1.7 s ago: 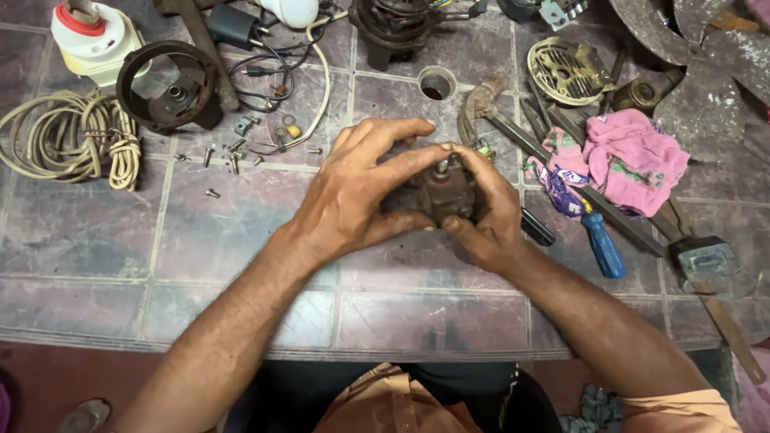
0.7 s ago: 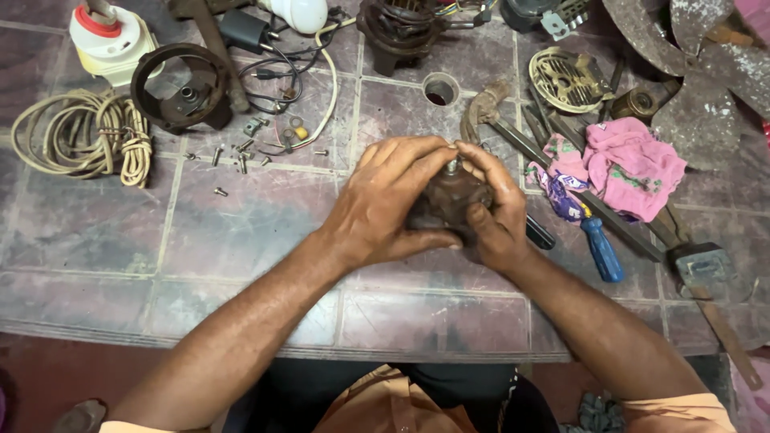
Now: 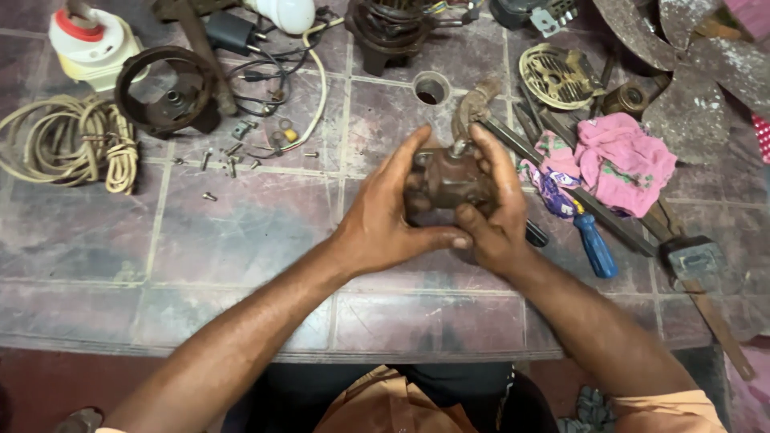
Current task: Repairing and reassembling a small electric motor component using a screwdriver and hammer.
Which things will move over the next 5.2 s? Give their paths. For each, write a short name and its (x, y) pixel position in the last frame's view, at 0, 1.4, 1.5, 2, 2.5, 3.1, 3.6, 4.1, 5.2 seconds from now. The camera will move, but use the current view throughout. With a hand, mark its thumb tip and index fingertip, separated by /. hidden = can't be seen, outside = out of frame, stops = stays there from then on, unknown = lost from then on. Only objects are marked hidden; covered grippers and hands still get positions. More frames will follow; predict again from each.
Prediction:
rusty metal motor gearbox with shaft: (449, 180) (407, 167) (408, 168) (416, 173) (419, 172) (426, 185) (430, 187) (425, 182) (389, 156)
claw hammer: (515, 142) (568, 107) (581, 116) (573, 127) (651, 106) (666, 101) (640, 105) (584, 116) (573, 87)
left hand: (462, 239)/(427, 129) (432, 197)/(408, 137) (434, 201)/(410, 138) (439, 204)/(416, 144) (443, 205)/(422, 143) (447, 217)/(430, 159) (452, 220)/(437, 161) (448, 213)/(428, 154) (366, 120)/(378, 127)
right hand: (462, 210)/(478, 132) (573, 147)/(589, 130) (587, 159)/(608, 146) (578, 163)/(593, 161) (622, 156)/(639, 161) (621, 156)/(628, 157) (607, 158)/(608, 162) (572, 153)/(588, 151) (579, 125)/(597, 120)

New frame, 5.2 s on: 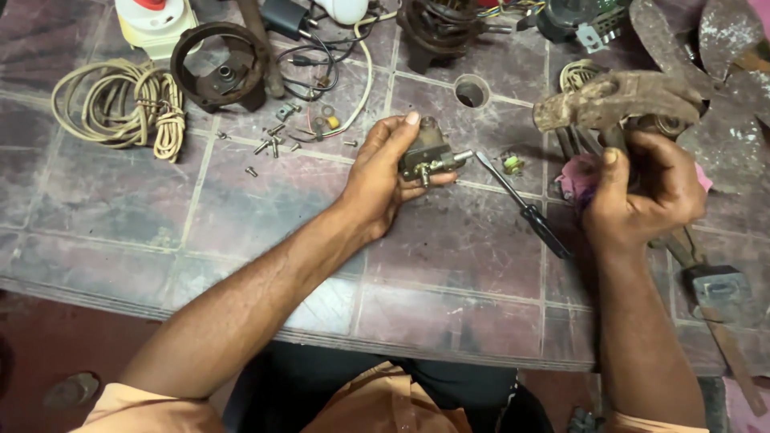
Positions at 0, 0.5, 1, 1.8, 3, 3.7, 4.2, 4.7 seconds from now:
rusty metal motor gearbox with shaft: (427, 154) (431, 159) (423, 144) (423, 144) (422, 145) (446, 156) stops
claw hammer: (614, 106) (595, 115) (511, 239) (461, 225) (527, 186) (606, 211) (639, 215) (577, 192)
left hand: (411, 117)/(419, 126) (414, 118)/(419, 136) (397, 110)/(424, 123) (397, 110)/(416, 114) (400, 111)/(416, 124) (452, 184)/(450, 124) (452, 184)/(448, 125) (453, 194)/(453, 129)
right hand: (618, 143)/(636, 140) (599, 153)/(615, 148) (523, 210)/(530, 198) (482, 225)/(482, 195) (548, 183)/(549, 172) (561, 195)/(561, 190) (591, 208)/(600, 190) (571, 203)/(585, 189)

